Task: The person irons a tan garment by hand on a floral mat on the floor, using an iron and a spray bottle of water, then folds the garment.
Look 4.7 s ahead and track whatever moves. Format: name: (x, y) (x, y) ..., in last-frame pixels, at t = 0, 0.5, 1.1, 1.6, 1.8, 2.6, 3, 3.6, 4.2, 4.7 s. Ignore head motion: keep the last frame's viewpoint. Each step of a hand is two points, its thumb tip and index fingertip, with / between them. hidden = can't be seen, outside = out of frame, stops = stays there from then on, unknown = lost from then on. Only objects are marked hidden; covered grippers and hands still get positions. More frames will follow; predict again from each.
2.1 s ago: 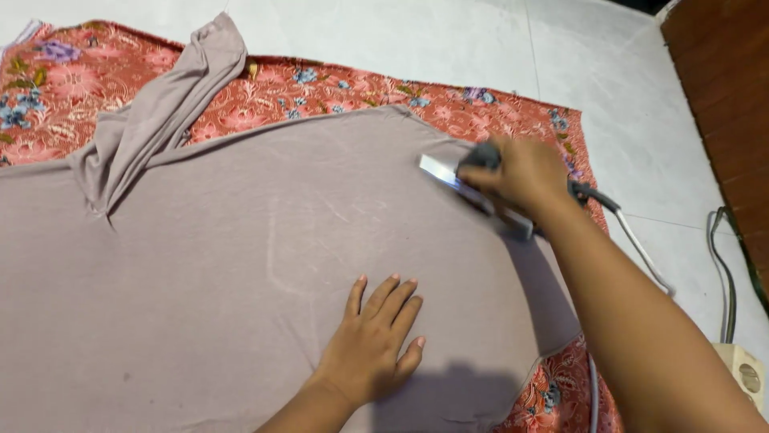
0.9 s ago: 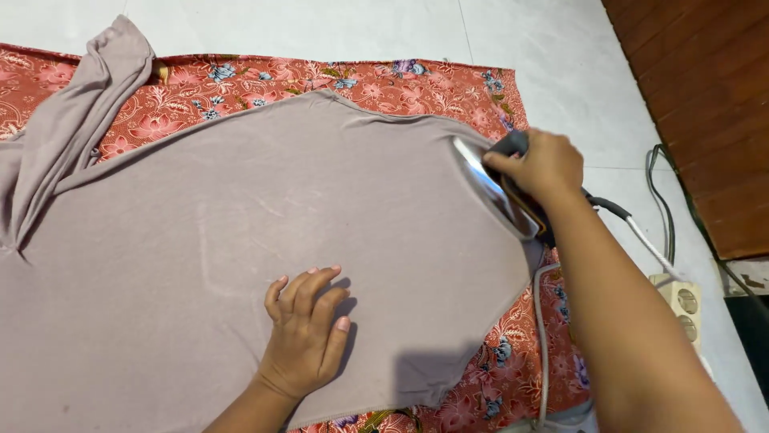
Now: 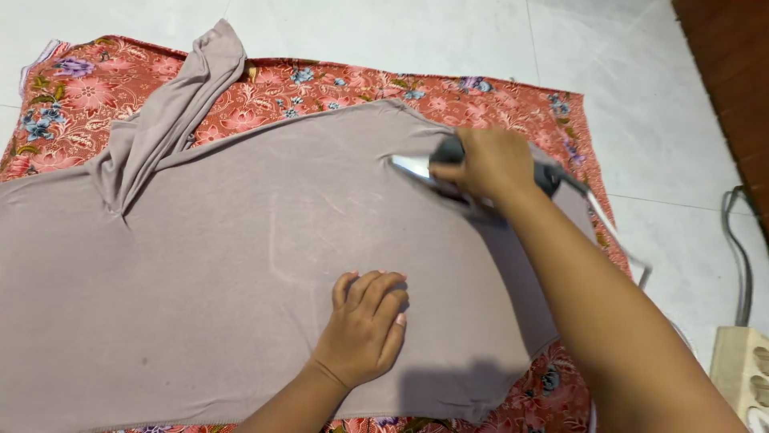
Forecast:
tan garment: (276, 271) (276, 271) (276, 271) (276, 271) (276, 271) (276, 271) (276, 271) (308, 279) (216, 341) (139, 339)
electric iron: (469, 178) (464, 183) (496, 392) (505, 387) (540, 339) (701, 263) (719, 280) stops
left hand: (400, 318)/(402, 298) (376, 306)/(379, 285) (334, 431)/(334, 409) (316, 419)/(317, 393) (315, 423)/(316, 389) (309, 416)/(328, 369) (312, 416)/(327, 366) outside outside/(281, 427) (246, 389)/(268, 360)
right hand: (436, 172)/(462, 150) (439, 193)/(443, 172) (455, 406)/(478, 377) (460, 392)/(495, 371) (508, 318)/(538, 301) (734, 294)/(716, 283) (670, 279)/(674, 287) (468, 363)/(479, 371) (397, 402)/(405, 397) outside

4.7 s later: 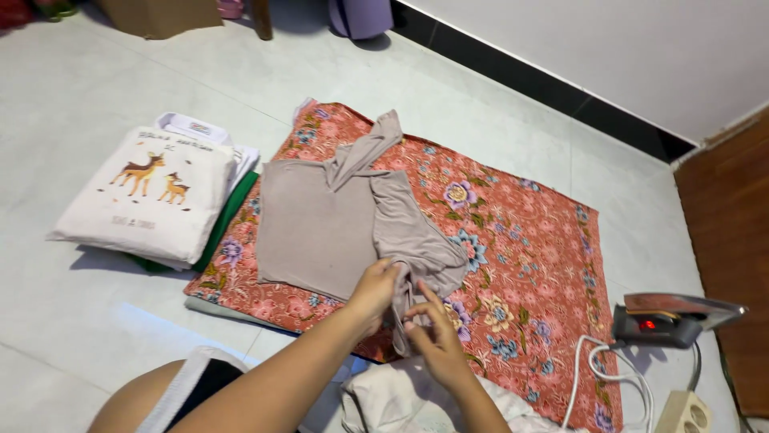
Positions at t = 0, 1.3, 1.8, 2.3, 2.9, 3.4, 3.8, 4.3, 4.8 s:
tan garment: (354, 231) (330, 227) (380, 237) (436, 223) (412, 255) (509, 157) (457, 185) (666, 144) (488, 213)
left hand: (400, 269)/(407, 265) (451, 288)/(453, 233) (304, 300)/(310, 263) (235, 86)/(238, 78) outside outside outside unknown
right hand: (407, 326)/(407, 319) (408, 306)/(403, 288) (543, 269)/(522, 257) (597, 256)/(598, 257) (548, 248)/(540, 237) (663, 259)/(678, 243) (719, 258)/(718, 237) unknown

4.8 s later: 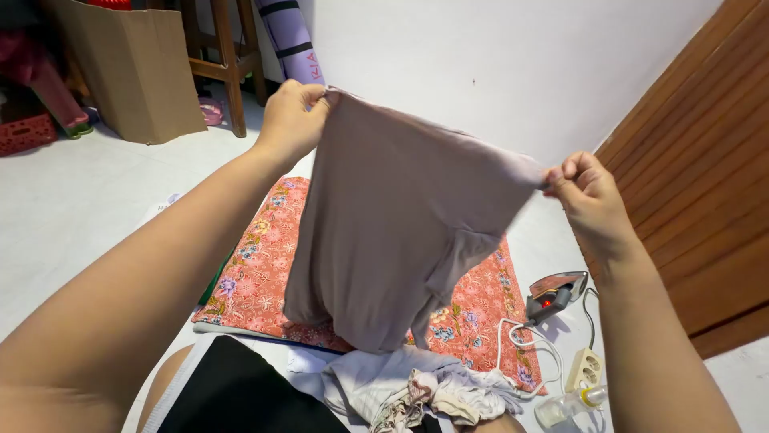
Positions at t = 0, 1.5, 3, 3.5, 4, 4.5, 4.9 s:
tan garment: (396, 210) (349, 181) (399, 58) (370, 237) (367, 251) (369, 259) (378, 267)
left hand: (334, 96)/(337, 107) outside/(346, 22) (338, 23)/(343, 23) (330, 292)/(330, 295) (323, 333)/(329, 328) (332, 314)/(331, 317) (332, 294)/(326, 288)
right hand: (548, 175)/(554, 179) (444, 251)/(434, 244) (538, 38)/(540, 39) (438, 323)/(439, 325) (421, 286)/(429, 279) (467, 273)/(469, 277) (436, 344)/(448, 349)

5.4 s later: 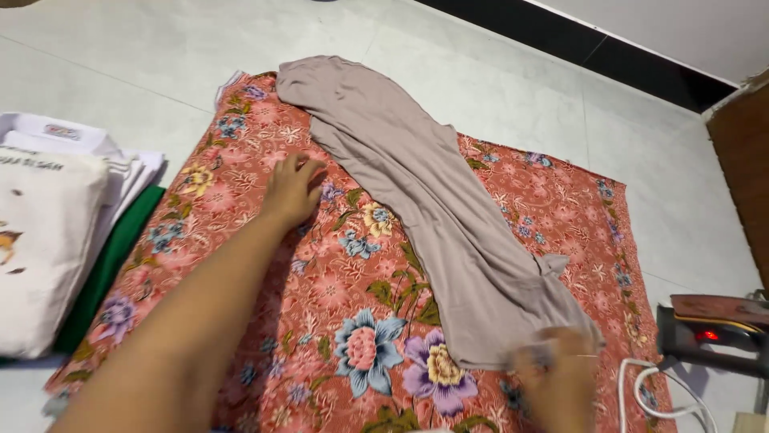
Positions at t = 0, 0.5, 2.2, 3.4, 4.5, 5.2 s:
tan garment: (439, 210) (445, 201) (432, 209) (404, 283) (361, 263) (339, 254)
left hand: (320, 191)/(321, 167) (338, 135)/(344, 129) (201, 234)/(228, 212) (296, 143)/(270, 134) (209, 137)/(179, 120) (184, 161)/(178, 140)
right hand: (517, 355)/(544, 341) (488, 339)/(487, 338) (669, 341)/(660, 328) (612, 270)/(626, 277) (378, 132)/(378, 130) (222, 267)/(232, 265)

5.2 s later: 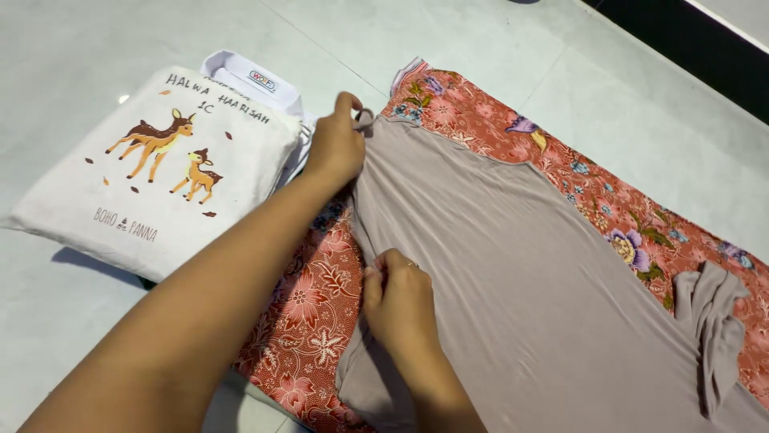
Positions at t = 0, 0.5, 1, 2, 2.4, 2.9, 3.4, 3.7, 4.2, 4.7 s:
tan garment: (517, 307) (513, 301) (542, 325) (562, 381) stops
left hand: (353, 132)/(356, 107) (323, 134)/(336, 119) (337, 138)/(336, 131) outside outside outside/(568, 354) (332, 341)/(382, 234) (376, 327)/(416, 239) (542, 393)/(558, 328) outside/(603, 404)
right hand: (373, 267)/(381, 267) (354, 339)/(360, 326) (333, 418)/(335, 409) outside outside outside outside outside outside outside

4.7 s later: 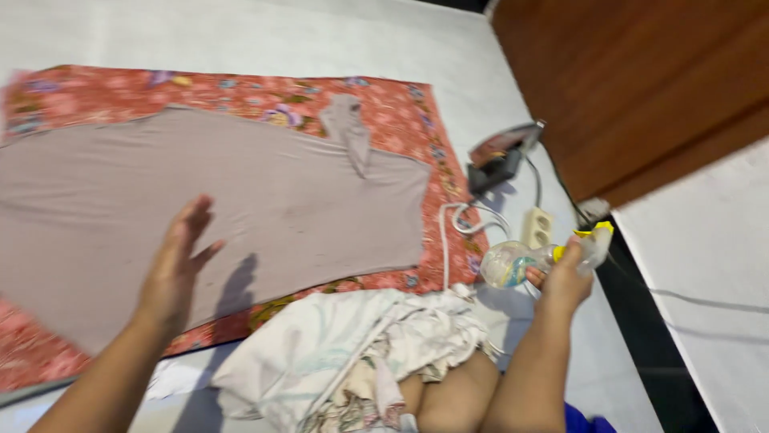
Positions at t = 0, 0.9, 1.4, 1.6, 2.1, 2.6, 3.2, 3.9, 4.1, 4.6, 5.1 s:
electric iron: (502, 158) (502, 158) (502, 158) (502, 158) (502, 158) (502, 158) (502, 158) (502, 158) (502, 158) (502, 158) (500, 130)
clear spray bottle with yellow nozzle: (541, 259) (565, 258) (565, 258) (569, 250) (535, 228) (522, 223) (525, 186) (465, 244) (500, 233) (546, 238) (571, 236)
left hand: (181, 225)/(203, 199) (210, 214)/(222, 195) (216, 210)/(229, 196) (226, 210)/(238, 195) (266, 228)/(278, 212) (240, 210)/(257, 199) (217, 200)/(229, 182) (211, 200)/(225, 181) (215, 203)/(227, 183) (238, 208)/(249, 191) (261, 211)/(270, 196)
right hand: (575, 237)/(558, 247) (522, 226)/(523, 231) (560, 256)/(585, 268) (564, 249)/(618, 257) (507, 239)/(546, 241) (506, 224)/(539, 227) (523, 160)/(560, 158) (471, 189)/(459, 196) (518, 196)/(518, 191) (550, 229)/(561, 231) (501, 151)/(527, 152)

